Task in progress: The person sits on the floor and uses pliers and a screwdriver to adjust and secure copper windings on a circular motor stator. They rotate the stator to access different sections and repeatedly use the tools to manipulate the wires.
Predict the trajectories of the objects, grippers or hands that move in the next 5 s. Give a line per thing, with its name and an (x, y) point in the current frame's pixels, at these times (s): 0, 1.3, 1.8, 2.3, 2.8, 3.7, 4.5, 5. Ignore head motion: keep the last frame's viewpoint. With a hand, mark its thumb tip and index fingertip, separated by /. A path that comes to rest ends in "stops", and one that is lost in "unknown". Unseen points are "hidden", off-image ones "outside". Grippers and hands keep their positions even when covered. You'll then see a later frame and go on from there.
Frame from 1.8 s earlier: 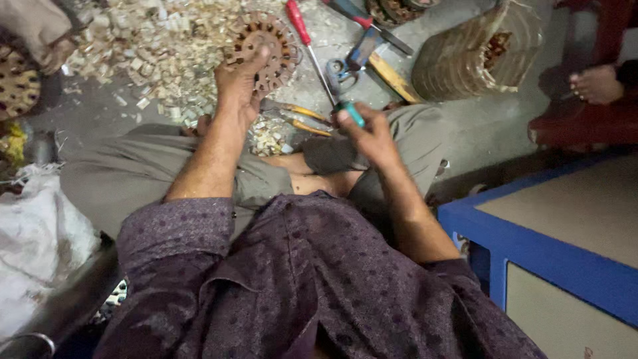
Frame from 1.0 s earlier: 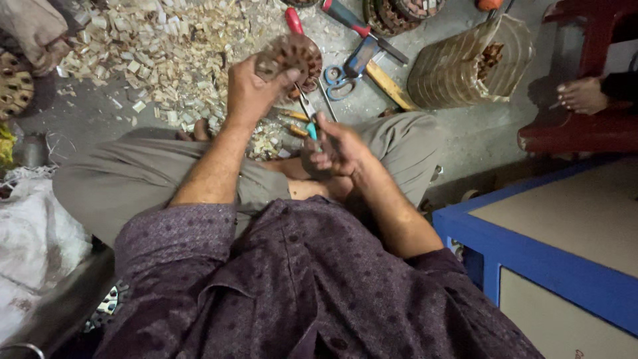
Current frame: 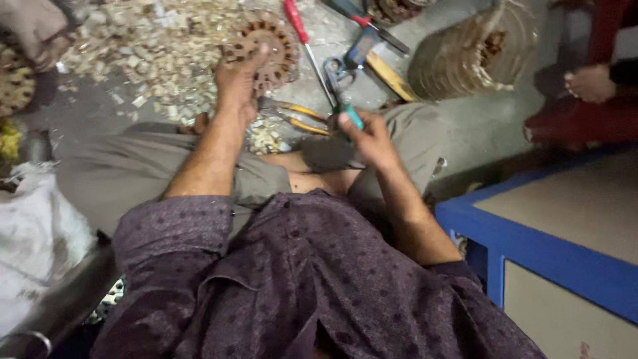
round slotted motor stator: (262, 51) (288, 63) (259, 51) (258, 53) (275, 58) (263, 55) (266, 54) (294, 73)
teal-handled needle-nose pliers: (346, 110) (311, 115) (450, 88) (363, 101) (310, 106) (454, 84) (313, 110) (304, 123)
left hand: (266, 48)/(254, 34) (296, 68)/(282, 56) (260, 46)/(235, 37) (263, 48)/(244, 37) (276, 50)/(258, 39) (260, 43)/(251, 37) (264, 46)/(253, 42) (303, 81)/(292, 76)
right hand: (342, 116)/(334, 124) (317, 108)/(312, 134) (441, 82)/(435, 87) (359, 106)/(349, 112) (307, 114)/(314, 127) (444, 80)/(434, 90) (314, 125)/(321, 132) (314, 112)/(310, 141)

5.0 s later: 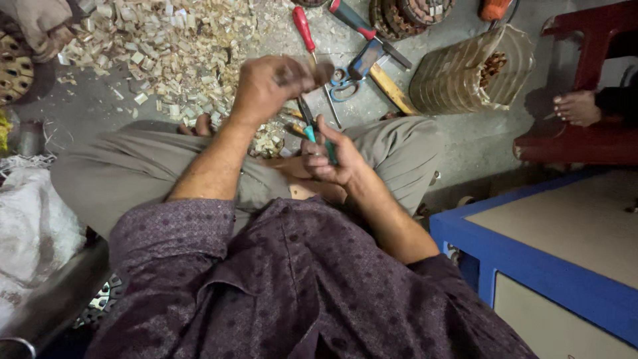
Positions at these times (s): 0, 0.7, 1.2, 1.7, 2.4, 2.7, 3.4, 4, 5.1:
round slotted motor stator: (302, 75) (265, 51) (274, 52) (289, 60) (268, 53) (267, 54) (277, 60) (293, 61) (270, 54)
teal-handled needle-nose pliers: (310, 125) (460, 91) (322, 113) (308, 118) (476, 98) (449, 101) (310, 113) (316, 125) (316, 114)
left hand: (311, 84)/(299, 77) (262, 42)/(252, 36) (273, 52)/(232, 60) (289, 54)/(274, 41) (262, 44)/(251, 33) (268, 53)/(254, 37) (285, 52)/(266, 36) (302, 69)/(284, 59) (270, 46)/(259, 38)
right hand: (320, 115)/(315, 144) (479, 83)/(458, 84) (322, 126)/(320, 133) (312, 116)/(306, 136) (473, 96)/(458, 102) (461, 100)/(435, 100) (307, 122)/(313, 132) (318, 133)/(322, 145) (314, 125)/(316, 134)

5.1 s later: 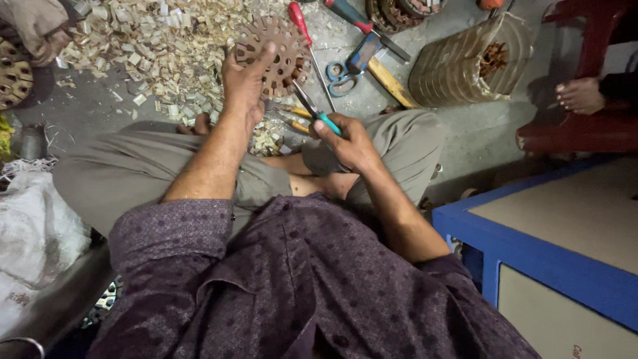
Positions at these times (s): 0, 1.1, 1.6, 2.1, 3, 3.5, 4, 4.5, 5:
round slotted motor stator: (272, 55) (266, 48) (265, 54) (280, 56) (275, 61) (273, 57) (281, 56) (311, 74) (272, 56)
teal-handled needle-nose pliers: (318, 114) (482, 89) (342, 116) (314, 111) (416, 109) (434, 96) (326, 111) (301, 152) (498, 78)
left hand: (272, 47)/(261, 40) (262, 48)/(254, 43) (265, 51)/(255, 39) (279, 53)/(262, 45) (276, 50)/(263, 39) (272, 51)/(255, 36) (279, 51)/(249, 39) (316, 88)/(299, 75) (263, 41)/(256, 36)
right hand: (317, 125)/(319, 134) (504, 84)/(479, 87) (341, 125)/(335, 131) (308, 117)/(308, 130) (415, 120)/(406, 139) (446, 92)/(422, 95) (323, 122)/(326, 133) (308, 133)/(306, 154) (493, 88)/(502, 93)

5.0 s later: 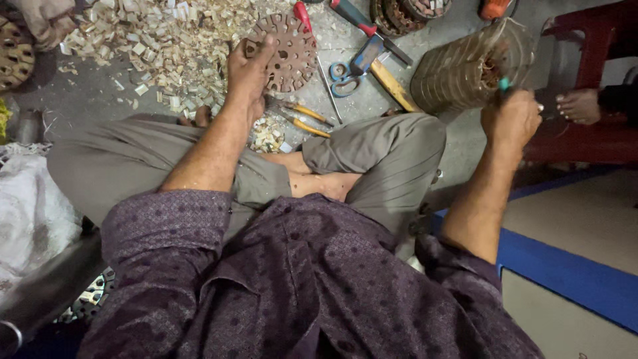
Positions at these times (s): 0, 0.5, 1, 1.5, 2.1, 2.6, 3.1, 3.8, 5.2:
round slotted motor stator: (280, 53) (279, 48) (283, 44) (298, 52) (272, 39) (274, 47) (279, 51) (230, 28) (272, 71)
teal-handled needle-nose pliers: (503, 83) (358, 98) (315, 114) (319, 115) (400, 102) (495, 110) (446, 168) hidden hidden
wooden-handled hammer: (385, 76) (385, 76) (385, 76) (385, 76) (385, 76) (385, 76) (385, 76) (373, 68) (314, 130)
left hand: (273, 37)/(265, 32) (265, 35)/(264, 34) (273, 34)/(251, 22) (303, 50)/(288, 38) (262, 30)/(250, 27) (261, 32)/(256, 25) (267, 37)/(261, 31) (211, 13)/(203, 7) (268, 43)/(265, 40)
right hand: (498, 93)/(507, 99) (374, 104)/(363, 103) (319, 115)/(309, 128) (316, 112)/(316, 131) (412, 98)/(403, 110) (478, 113)/(489, 124) (452, 138)/(458, 146) (366, 71)/(373, 58) (262, 115)/(277, 27)

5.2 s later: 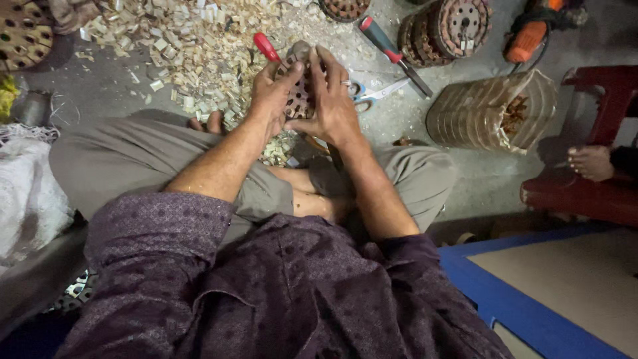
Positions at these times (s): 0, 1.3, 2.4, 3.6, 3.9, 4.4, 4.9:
round slotted motor stator: (300, 90) (301, 51) (304, 54) (319, 62) (312, 61) (295, 58) (319, 38)
wooden-handled hammer: (333, 152) (325, 136) (324, 134) (323, 132) (322, 132) (326, 132) (323, 125)
left hand: (300, 63)/(297, 59) (325, 112)/(319, 94) (328, 113)/(322, 104) (323, 113)/(322, 104) (323, 111)/(323, 102) (325, 115)/(322, 104) (317, 105)/(318, 89)
right hand: (283, 129)/(314, 50) (286, 86)/outside (294, 86)/outside (311, 90)/(326, 15) (303, 100)/(312, 26) (295, 91)/outside (293, 85)/outside

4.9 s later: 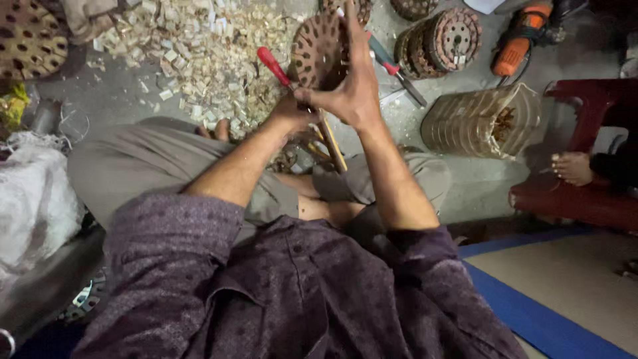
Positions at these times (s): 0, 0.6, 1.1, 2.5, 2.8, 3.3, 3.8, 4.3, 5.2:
round slotted motor stator: (321, 54) (315, 90) (324, 62) (305, 62) (303, 71) (311, 71) (323, 83) (348, 88) (343, 104)
left hand: (318, 117)/(317, 102) (296, 65)/(290, 55) (297, 61)/(293, 59) (256, 51)/(278, 61) (255, 50)/(280, 61) (278, 52)/(285, 66) (305, 83)/(303, 73) (304, 68)/(306, 69) (331, 92)/(329, 91)
right hand: (296, 98)/(349, 8) (347, 66)/(342, 60) (349, 73)/(344, 70) (326, 64)/(316, 69) (320, 67)/(315, 73) (328, 74)/(323, 70) (339, 89)/(338, 85) (366, 97)/(364, 88) (323, 138)/(364, 73)

